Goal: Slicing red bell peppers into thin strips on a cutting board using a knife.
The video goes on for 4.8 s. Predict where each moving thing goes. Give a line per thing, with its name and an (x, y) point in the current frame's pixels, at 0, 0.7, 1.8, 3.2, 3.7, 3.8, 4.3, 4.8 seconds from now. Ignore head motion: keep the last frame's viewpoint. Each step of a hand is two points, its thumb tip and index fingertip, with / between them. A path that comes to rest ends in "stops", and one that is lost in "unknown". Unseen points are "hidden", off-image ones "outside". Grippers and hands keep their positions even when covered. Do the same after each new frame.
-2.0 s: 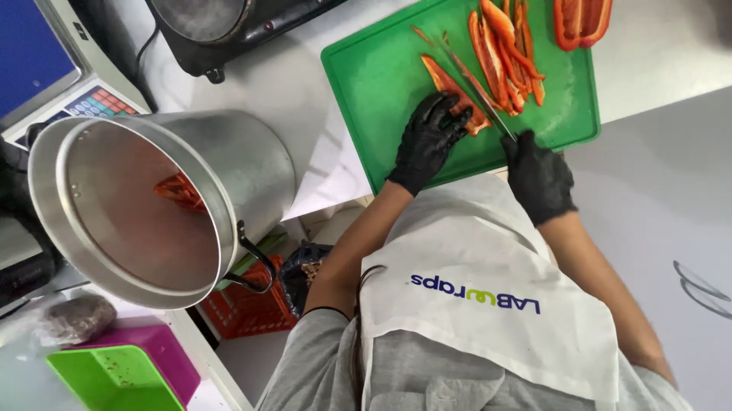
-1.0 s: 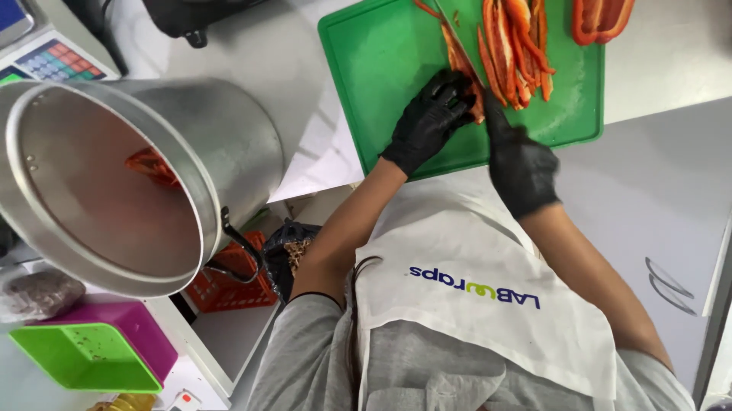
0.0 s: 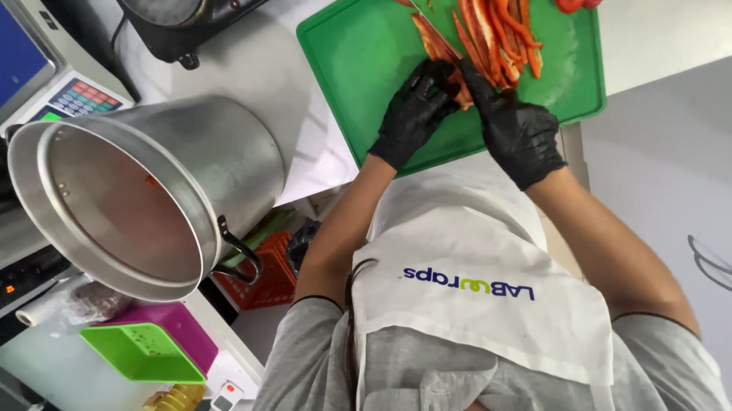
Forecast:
chef's knife: (451, 50) (460, 43) (448, 92) (488, 98) (459, 93) (456, 91) (488, 126) (467, 103)
long red pepper piece: (443, 59) (439, 64) (432, 68) (450, 70) (444, 76) stops
left hand: (450, 102)/(456, 85) (442, 103)/(444, 83) (417, 96)/(422, 74) (447, 102)/(452, 84) (445, 101)/(445, 82) (445, 103)/(446, 81) (443, 100)/(445, 80) (434, 104)/(446, 86)
right hand: (498, 112)/(471, 68) (494, 115)/(479, 69) (489, 160)/(473, 122) (533, 169)/(517, 126) (506, 172)/(485, 123) (504, 168)/(483, 119) (516, 195)/(511, 155) (505, 178)/(491, 136)

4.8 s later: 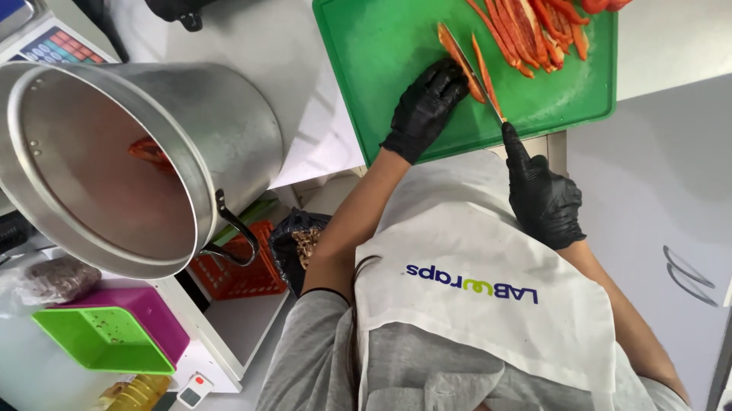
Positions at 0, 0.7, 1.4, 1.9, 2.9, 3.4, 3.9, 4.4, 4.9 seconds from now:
chef's knife: (487, 94) (478, 62) (490, 73) (488, 68) outside outside outside (495, 28) (509, 78)
long red pepper piece: (461, 63) (467, 48) (487, 68) (468, 47) (538, 8) hidden hidden hidden hidden
large red pepper section: (605, 5) (605, 5) (605, 5) (605, 5) (605, 5) outside outside (479, 53) (467, 56)
pile of red pepper strips: (534, 29) (534, 29) (534, 29) (534, 29) (600, 6) outside outside (565, 8) (565, 8)
left hand: (447, 93)/(462, 75) (455, 96)/(465, 80) (498, 27)/outside (447, 60)/(436, 21) (614, 79)/(590, 16) outside outside (491, 100)/(505, 74) (481, 100)/(491, 79)
right hand: (517, 174)/(510, 129) (517, 148)/(503, 97) (518, 146)/(502, 98) (509, 149)/(505, 110) (702, 11)/outside outside (681, 9)/outside (524, 78)/(523, 56) (527, 139)/(536, 116)

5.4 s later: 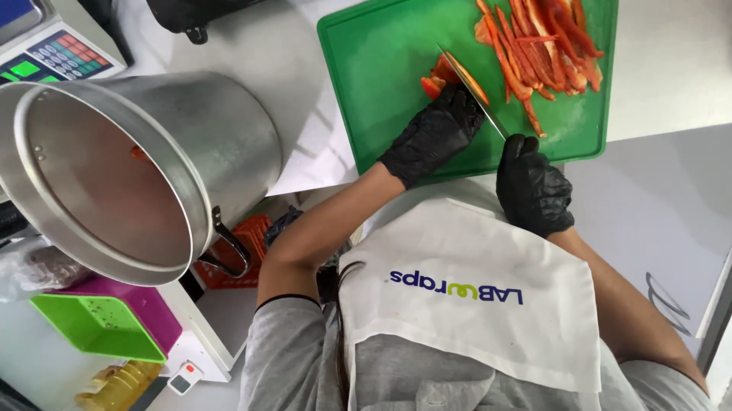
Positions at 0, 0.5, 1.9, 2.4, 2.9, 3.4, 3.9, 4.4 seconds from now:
chef's knife: (485, 108) (466, 80) (516, 127) (493, 108) (473, 71) (491, 121) (473, 84) (488, 113)
left hand: (463, 121)/(477, 98) (467, 124)/(480, 104) (462, 124)/(487, 100) (461, 124)/(484, 103) (461, 128)/(479, 107) (454, 130)/(480, 108) stops
right hand: (515, 163)/(519, 145) (501, 132)/(505, 118) (530, 169)/(538, 167) (526, 158)/(525, 151) (502, 127)/(506, 115) (517, 166)/(524, 164) (502, 132)/(506, 130) (517, 157)/(522, 153)

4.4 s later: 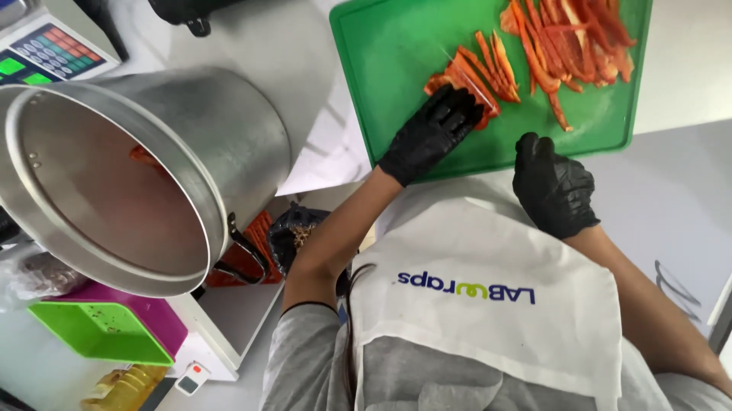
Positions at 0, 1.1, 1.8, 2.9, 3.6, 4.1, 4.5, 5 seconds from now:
chef's knife: (494, 111) (499, 109) (496, 102) (485, 89) (492, 120) (486, 109) (475, 90) (505, 106)
right hand: (523, 156)/(528, 151) (523, 152)/(529, 146) (522, 145)/(528, 123) (514, 142)/(523, 124) (519, 157)/(528, 146) (511, 157)/(519, 146) (502, 131)/(507, 116) (523, 152)/(532, 141)

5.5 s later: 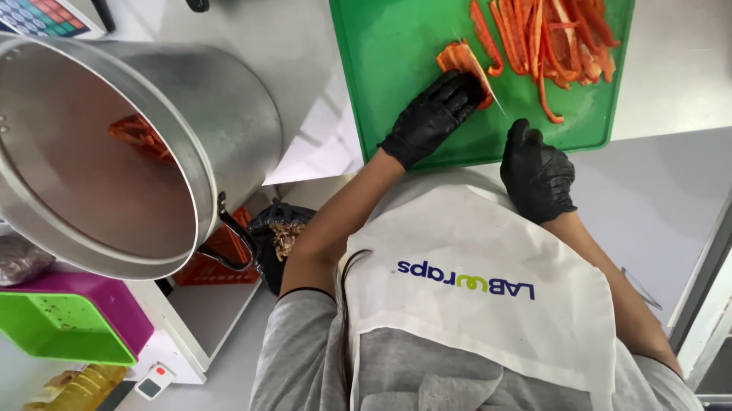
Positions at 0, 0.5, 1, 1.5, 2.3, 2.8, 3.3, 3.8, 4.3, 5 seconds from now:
chef's knife: (492, 96) (506, 118) (499, 103) (510, 105) (488, 100) (509, 109) (473, 77) (496, 113) (506, 123) (466, 65)
right hand: (515, 142)/(522, 128) (520, 156)/(534, 134) (522, 151)/(531, 133) (530, 157)/(539, 136) (509, 149)/(519, 129) (524, 160)/(538, 140) (501, 129)/(510, 106) (522, 157)/(532, 134) (525, 157)/(534, 139) (505, 119)/(510, 98)

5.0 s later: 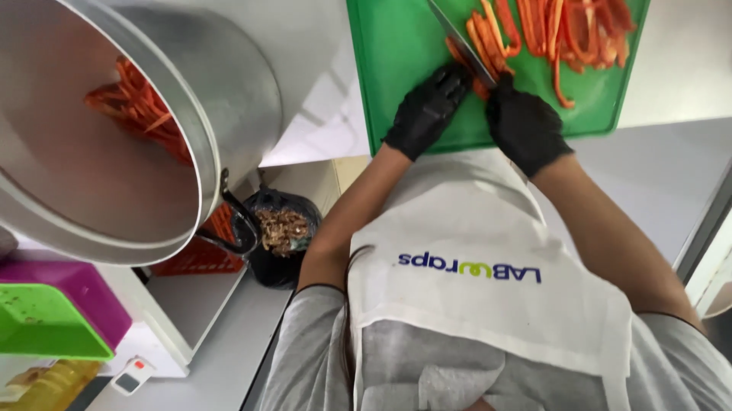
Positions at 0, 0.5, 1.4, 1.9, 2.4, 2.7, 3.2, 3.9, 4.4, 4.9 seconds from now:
chef's knife: (472, 59) (536, 63) (685, 107) (494, 88) (478, 79) (455, 46) (480, 82) (508, 105) (482, 81) (478, 73)
right hand: (507, 115)/(513, 95) (540, 112)/(558, 89) (646, 157)/(652, 161) (519, 138)/(526, 121) (510, 133)/(513, 116) (492, 98)/(495, 88) (509, 128)/(518, 126) (525, 155)/(536, 151) (509, 128)/(513, 113) (512, 113)/(513, 109)

